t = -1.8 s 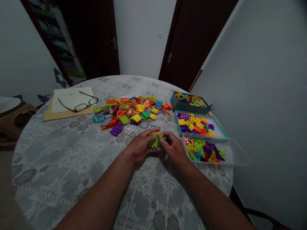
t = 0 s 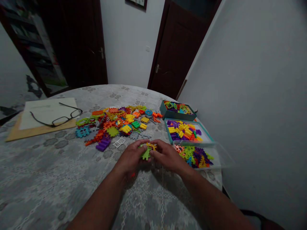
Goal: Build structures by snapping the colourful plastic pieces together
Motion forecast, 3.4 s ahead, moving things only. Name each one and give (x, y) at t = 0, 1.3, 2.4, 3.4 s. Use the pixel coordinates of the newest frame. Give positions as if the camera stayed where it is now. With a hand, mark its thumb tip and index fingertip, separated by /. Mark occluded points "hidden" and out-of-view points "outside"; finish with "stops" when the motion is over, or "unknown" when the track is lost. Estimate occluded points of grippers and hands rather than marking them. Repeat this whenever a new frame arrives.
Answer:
orange ridged block: (133, 175) (133, 175) (133, 175) (173, 135)
left hand: (150, 146)/(150, 142) (150, 144)/(149, 144) (130, 136)/(129, 138) (124, 135)/(121, 137)
right hand: (151, 153)/(147, 146) (151, 150)/(150, 145) (172, 120)/(171, 118) (172, 139)/(170, 133)

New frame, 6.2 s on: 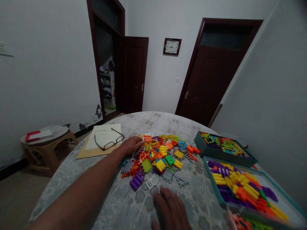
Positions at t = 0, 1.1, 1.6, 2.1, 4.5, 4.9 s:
bunch of colourful plastic pieces: (136, 155) (156, 194) (151, 198) (157, 204) (163, 210) (168, 208)
purple ridged block: (137, 181) outside outside stops
left hand: (144, 142)/(143, 144) (158, 167)/(151, 162) (136, 174)/(129, 167) (150, 194)/(153, 184) (161, 184)/(157, 175) (167, 191)/(163, 183)
right hand: (158, 218)/(156, 196) (160, 215)/(162, 192) (169, 209)/(166, 193) outside/(161, 199) outside/(163, 224) (171, 219)/(173, 196)

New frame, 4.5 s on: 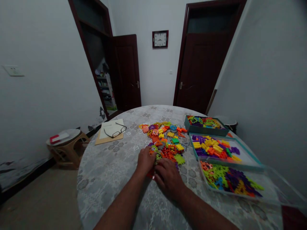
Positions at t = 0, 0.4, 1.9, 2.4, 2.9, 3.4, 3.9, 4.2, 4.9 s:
bunch of colourful plastic pieces: (156, 165) (159, 164) (162, 160) (162, 160) (165, 160) (162, 157) (160, 154) stops
red-orange ring gear: hidden hidden hidden hidden (178, 159) (184, 157) (187, 149) (201, 143) hidden
left hand: (154, 152)/(152, 148) (158, 155)/(156, 152) (165, 157)/(163, 151) (164, 160)/(165, 153) (164, 157)/(163, 151) (164, 154)/(162, 148) (161, 151)/(158, 144) stops
right hand: (157, 174)/(154, 169) (161, 169)/(162, 156) (164, 167)/(164, 157) (165, 166)/(165, 156) (182, 152)/(177, 149) (185, 151)/(182, 147) (183, 148)/(184, 147) (198, 143)/(200, 143) (203, 124)/(206, 122)

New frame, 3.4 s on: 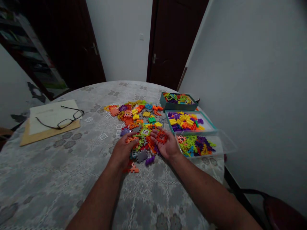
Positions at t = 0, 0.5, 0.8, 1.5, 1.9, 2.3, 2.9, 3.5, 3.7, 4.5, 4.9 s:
red-orange ring gear: (162, 137) (166, 130) (178, 121) hidden hidden hidden hidden hidden hidden hidden hidden
small orange toothed piece: hidden hidden hidden hidden hidden (152, 140) (151, 141) (165, 126) (179, 99) hidden hidden
left hand: (141, 139)/(137, 132) (136, 136)/(132, 128) (135, 137)/(132, 128) (134, 137)/(132, 128) (135, 137)/(133, 128) (135, 136)/(133, 128) (131, 134)/(128, 127) (132, 135)/(129, 127) (132, 134)/(130, 127) (138, 135)/(135, 128) (133, 135)/(131, 127)
right hand: (163, 131)/(160, 128) (162, 130)/(162, 128) (175, 121)/(177, 121) (180, 102)/(182, 99) (152, 142)/(148, 136) (153, 140)/(152, 140) (154, 139)/(155, 141) (167, 122)/(169, 121) (176, 101)/(180, 100) (144, 142)/(144, 133) (170, 113)/(167, 111)

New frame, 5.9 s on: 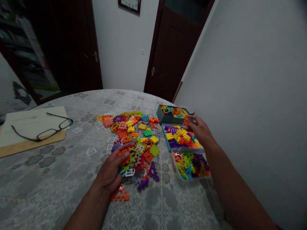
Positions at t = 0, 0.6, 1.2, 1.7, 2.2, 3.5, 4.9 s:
bunch of colourful plastic pieces: (132, 160) (128, 155) (130, 157) (132, 160) (134, 162) (133, 162) (131, 162)
orange flat piece: (189, 121) (202, 159) hidden hidden hidden hidden hidden
left hand: (131, 155)/(129, 145) (125, 149)/(128, 142) (127, 150)/(129, 142) (130, 154)/(130, 147) (135, 159)/(132, 144) (136, 158)/(133, 144) (135, 156)/(130, 145)
right hand: (188, 123)/(187, 117) (206, 160)/(201, 155) (184, 161)/(179, 156) (139, 164)/(140, 152) (149, 162)/(146, 151) (142, 154)/(141, 150) (167, 120)/(169, 117)

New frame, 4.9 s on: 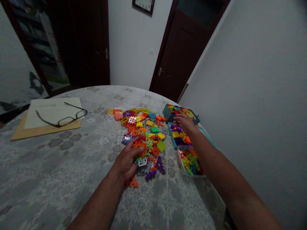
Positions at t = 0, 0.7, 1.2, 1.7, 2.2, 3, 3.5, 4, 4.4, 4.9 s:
bunch of colourful plastic pieces: (141, 152) (142, 154) (142, 155) (141, 155) (141, 152) (146, 157) (146, 159) (143, 154) (144, 153) (147, 154)
orange gear: (139, 144) (146, 146) (151, 150) (149, 157) (178, 114) hidden hidden hidden hidden hidden
red gear: hidden hidden hidden (139, 143) (139, 142) (148, 145) (156, 141) (174, 123) hidden hidden
left hand: (145, 147)/(140, 137) (141, 140)/(147, 140) (148, 150)/(145, 140) (147, 150)/(143, 139) (145, 148)/(140, 140) (147, 156)/(150, 144) (150, 158)/(153, 144) (144, 149)/(144, 142) (146, 150)/(144, 141) (151, 152)/(148, 144)
right hand: (175, 117)/(177, 115) (150, 152)/(151, 145) (155, 154)/(152, 147) (156, 160)/(145, 152) (181, 118)/(180, 113) (153, 148)/(150, 144) (158, 143)/(156, 143) (177, 121)/(178, 121) (171, 126)/(171, 126) (154, 153)/(151, 144)

